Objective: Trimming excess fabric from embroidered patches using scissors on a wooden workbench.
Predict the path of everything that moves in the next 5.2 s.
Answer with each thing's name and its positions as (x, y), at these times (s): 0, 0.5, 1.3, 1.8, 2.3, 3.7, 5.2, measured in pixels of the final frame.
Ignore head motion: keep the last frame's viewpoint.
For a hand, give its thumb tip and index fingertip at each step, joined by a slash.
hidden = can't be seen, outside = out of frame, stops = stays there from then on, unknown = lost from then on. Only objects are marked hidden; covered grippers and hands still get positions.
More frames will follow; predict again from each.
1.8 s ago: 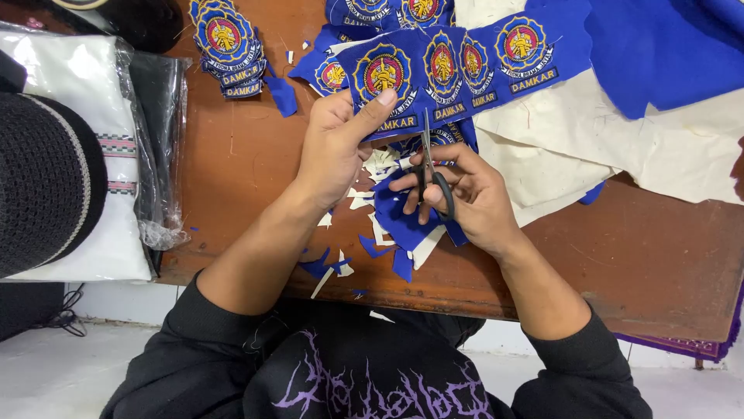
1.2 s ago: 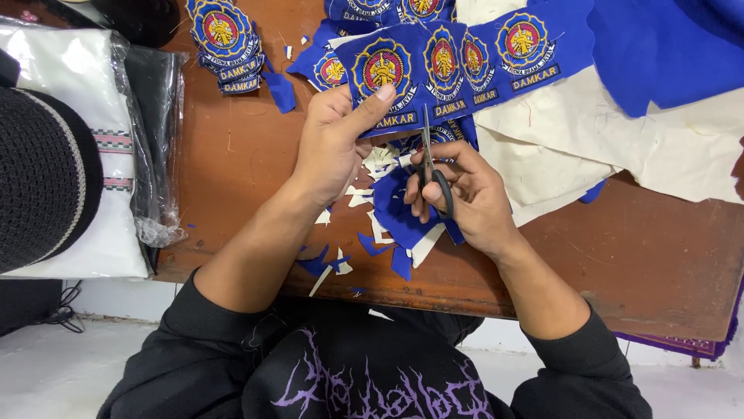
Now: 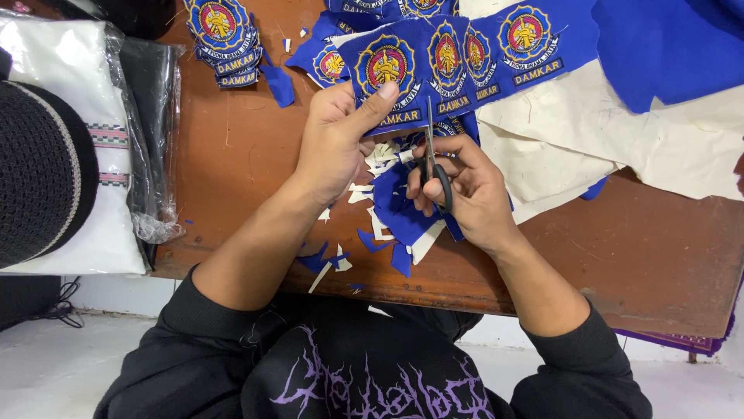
single blue embroidered patch: (387, 72) (397, 84) (383, 77) (386, 83) (390, 87) (397, 97) (395, 110)
blue fabric strip of three patches: (478, 54) (475, 60) (472, 60) (472, 60) (470, 62) (468, 67) (465, 72)
left hand: (391, 89)/(400, 104) (406, 97)/(415, 109) (411, 88)/(403, 76) (420, 93)/(413, 84) (419, 104)/(413, 91) (430, 112)/(428, 100) (416, 128)/(413, 119)
right hand: (422, 185)/(419, 153) (431, 183)/(424, 149) (415, 183)/(419, 150) (418, 185)/(422, 153) (420, 187)/(423, 154) (429, 185)/(432, 153) (428, 181)/(461, 166)

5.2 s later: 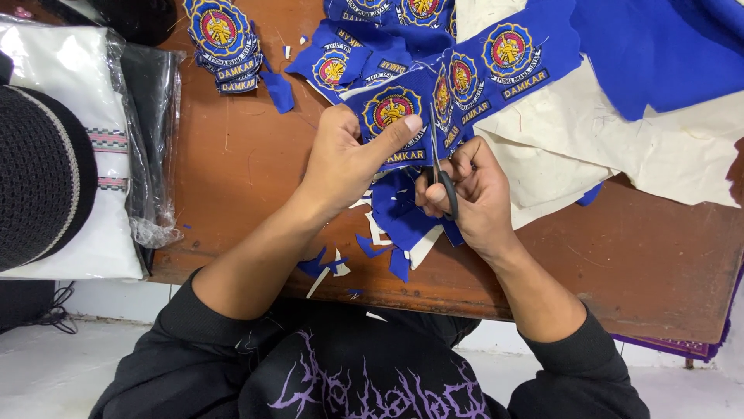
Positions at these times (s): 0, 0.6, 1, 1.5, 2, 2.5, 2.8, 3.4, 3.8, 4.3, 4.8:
black-handled scissors: (437, 168) (442, 170) (440, 170) (439, 171) (442, 169) (446, 165) (446, 166) (430, 174) (428, 184) (438, 186) (443, 187)
single blue embroidered patch: (393, 116) (399, 123) (397, 121) (394, 123) (399, 126) (404, 132) (405, 135) (398, 154) (384, 175) (392, 186) (399, 188)
blue fabric strip of three patches: (462, 79) (464, 79) (462, 79) (465, 80) (467, 82) (465, 82) (466, 82) (461, 88) (461, 91) (465, 97) (465, 100)
left hand: (414, 133)/(411, 125) (416, 131)/(415, 123) (415, 125)/(416, 118) (418, 117)/(420, 107) (423, 123)/(426, 109) (430, 132)/(435, 120) (429, 137)/(432, 132) (408, 118)/(407, 105) (383, 148)/(422, 129) (409, 172)/(437, 126) (413, 178)/(443, 127)
right hand: (426, 186)/(459, 171) (431, 188)/(461, 170) (426, 185)/(459, 171) (424, 186)/(461, 173) (425, 187)/(462, 172) (428, 187)/(465, 173) (431, 188)/(468, 174) (421, 199)/(465, 183) (417, 208)/(463, 184) (432, 207)/(467, 183) (437, 208)/(471, 184)

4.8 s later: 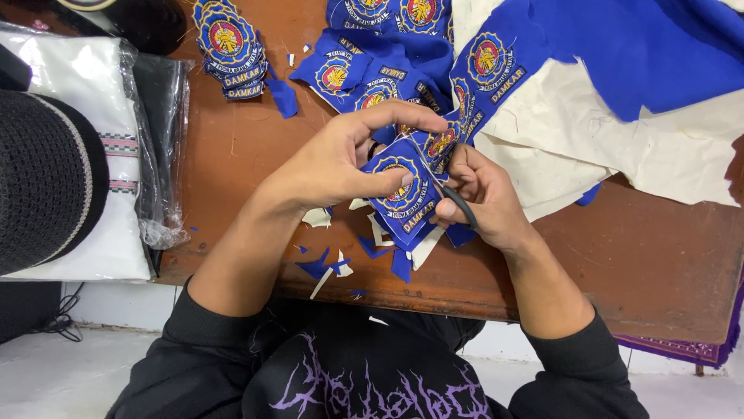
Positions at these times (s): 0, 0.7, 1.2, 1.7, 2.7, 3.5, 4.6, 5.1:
black-handled scissors: (442, 185) (442, 185) (441, 183) (488, 137) (472, 144) (455, 211) (502, 147) (517, 130)
single blue embroidered patch: (399, 185) (401, 187) (406, 189) (367, 113) (405, 199) (399, 225) (384, 126) (446, 161)
blue fabric strip of three patches: (462, 100) (464, 100) (462, 118) (430, 38) (419, 134) stops
left hand: (412, 175)/(440, 126) (416, 179)/(443, 129) (423, 183)/(451, 141) (353, 104)/(367, 43) (432, 214)/(438, 202) (395, 264)/(396, 245) (384, 104)/(366, 85) (441, 185)/(412, 125)
right hand: (436, 206)/(469, 183) (435, 204)/(470, 184) (440, 208)/(471, 183) (481, 162)/(507, 161) (452, 164)/(475, 147) (462, 248)/(496, 219) (504, 170)/(515, 165) (489, 193)/(526, 140)

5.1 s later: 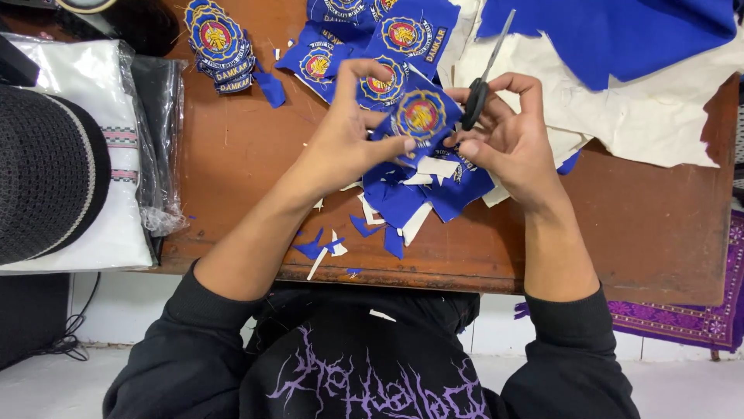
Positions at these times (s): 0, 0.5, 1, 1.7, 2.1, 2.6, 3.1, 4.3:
black-handled scissors: (481, 84) (468, 106) (482, 83) (466, 119) (458, 133) (450, 145) (446, 105) (413, 139)
single blue embroidered patch: (420, 118) (428, 159) (391, 87) (376, 83) (373, 79) (376, 78) (354, 57) (357, 42)
left hand: (417, 141)/(385, 85) (430, 180)/(405, 166) (414, 129)/(410, 105) (412, 116)/(407, 121) (406, 107)/(403, 114) (403, 107)/(396, 108) (393, 93)/(387, 122) (374, 87)/(371, 97)
right hand: (462, 145)/(492, 94) (439, 138)/(472, 103) (466, 121)/(487, 79) (443, 168)/(471, 105) (442, 170)/(469, 117) (440, 195)/(446, 113) (431, 147)/(442, 75) (413, 176)/(412, 117)

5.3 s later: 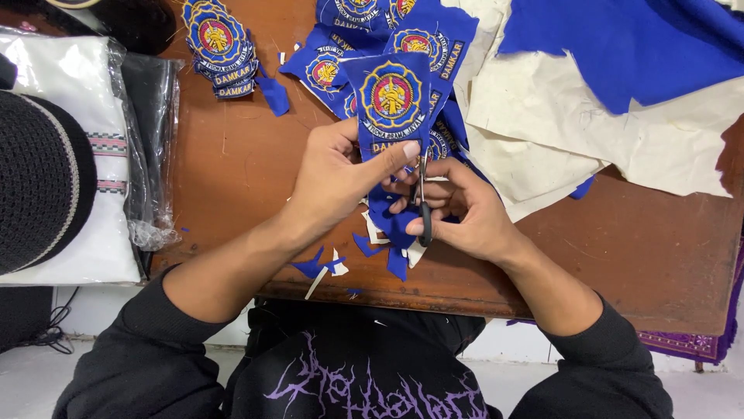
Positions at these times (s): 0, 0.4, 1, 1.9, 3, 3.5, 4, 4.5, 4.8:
single blue embroidered patch: (392, 98) (397, 105) (387, 112) (393, 109) (388, 108) (388, 114) (383, 110) (384, 109) (388, 114)
left hand: (418, 146)/(407, 151) (415, 149)/(406, 155) (416, 152)/(406, 163) (417, 153)/(408, 168) (417, 147)/(411, 164) (421, 156)/(413, 173) (420, 154)/(412, 176) (416, 154)/(408, 170) (423, 160)/(414, 178)
right hand: (406, 228)/(407, 179) (410, 218)/(412, 186) (434, 218)/(418, 182) (432, 217)/(419, 185) (422, 212)/(414, 178) (430, 217)/(417, 180) (423, 215)/(417, 180) (419, 216)/(415, 179) (428, 218)/(417, 181)

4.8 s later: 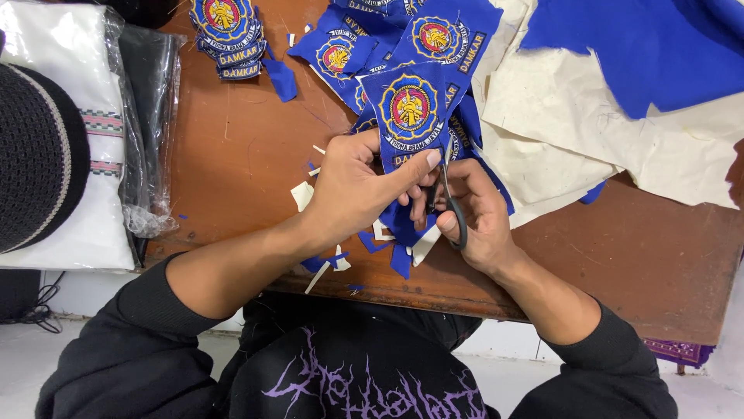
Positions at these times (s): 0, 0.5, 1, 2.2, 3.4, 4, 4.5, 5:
single blue embroidered patch: (409, 108) (407, 105) (408, 110) (412, 113) (414, 114) (414, 112) (415, 110) (424, 103)
left hand: (444, 159)/(432, 178) (441, 157)/(430, 176) (443, 163)/(432, 181) (441, 164)/(432, 183) (438, 165)/(430, 181) (436, 163)/(426, 178) (435, 162)/(426, 174) (439, 156)/(435, 159)

